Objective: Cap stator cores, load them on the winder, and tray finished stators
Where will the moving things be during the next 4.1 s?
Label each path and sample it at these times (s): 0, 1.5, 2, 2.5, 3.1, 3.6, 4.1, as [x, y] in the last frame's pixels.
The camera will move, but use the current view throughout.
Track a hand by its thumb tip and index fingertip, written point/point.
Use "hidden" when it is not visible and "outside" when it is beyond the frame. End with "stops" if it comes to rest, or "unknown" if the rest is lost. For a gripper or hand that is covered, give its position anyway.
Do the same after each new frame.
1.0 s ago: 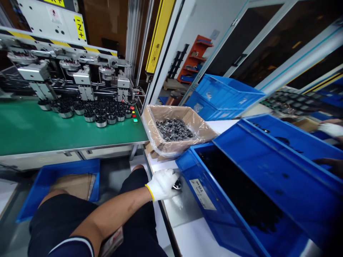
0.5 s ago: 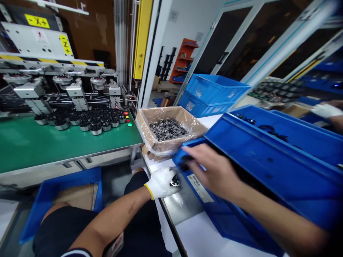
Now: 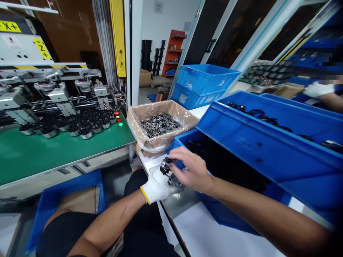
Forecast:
steel stator core: [174, 181] [149, 166] [157, 165] [165, 164] [159, 174] [164, 170] [161, 168]
black plastic end cap: [166, 166] [159, 169] [161, 164] [166, 162] [158, 164] [164, 163] [161, 161]
left hand: [177, 184]/[175, 167] [164, 183]/[152, 147] unknown
right hand: [172, 159]/[167, 159] [160, 178]/[161, 160] [158, 173]/[161, 157] [169, 169]/[168, 155] [166, 173]/[167, 164] [166, 169]/[166, 163] [164, 172]/[164, 159]

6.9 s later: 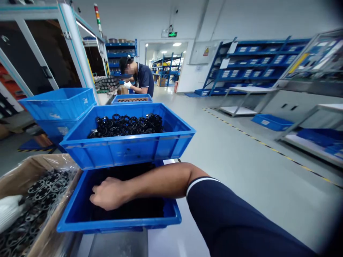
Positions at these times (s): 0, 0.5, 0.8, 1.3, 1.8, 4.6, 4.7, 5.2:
right hand: [101, 202]/[99, 203] [100, 203]/[99, 203] outside unknown

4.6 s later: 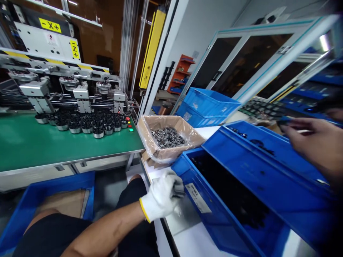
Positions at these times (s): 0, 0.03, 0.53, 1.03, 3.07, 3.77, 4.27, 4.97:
steel stator core: [177, 189] [175, 186] [155, 172] [158, 179] [166, 166] [170, 183] [171, 186] [173, 180]
black plastic end cap: [296, 127] [296, 127] [166, 175] [169, 183] [163, 161] [171, 175] [170, 177] [174, 172]
left hand: [178, 201]/[181, 183] [176, 198]/[180, 179] [168, 189]/[158, 157] [175, 198]/[165, 162] [172, 173]/[161, 159] [176, 194]/[173, 172] [177, 193]/[173, 173] [167, 184]/[163, 158]

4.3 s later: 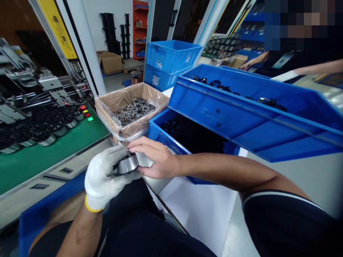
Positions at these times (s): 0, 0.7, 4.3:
steel stator core: [128, 165] [130, 158] hidden
black plastic end cap: [125, 156] [130, 149] hidden
left hand: [138, 168]/[129, 151] [126, 164]/[119, 139] unknown
right hand: [133, 166]/[128, 154] [133, 162]/[131, 148] [171, 130]/[168, 130]

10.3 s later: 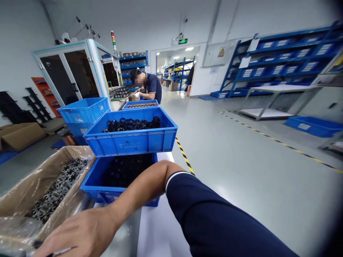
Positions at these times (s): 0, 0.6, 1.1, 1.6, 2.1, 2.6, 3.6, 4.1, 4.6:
steel stator core: hidden outside outside outside outside outside outside outside [60, 243]
black plastic end cap: [46, 251] outside outside outside outside outside outside outside [52, 245]
right hand: outside outside outside outside outside outside outside outside [62, 256]/outside

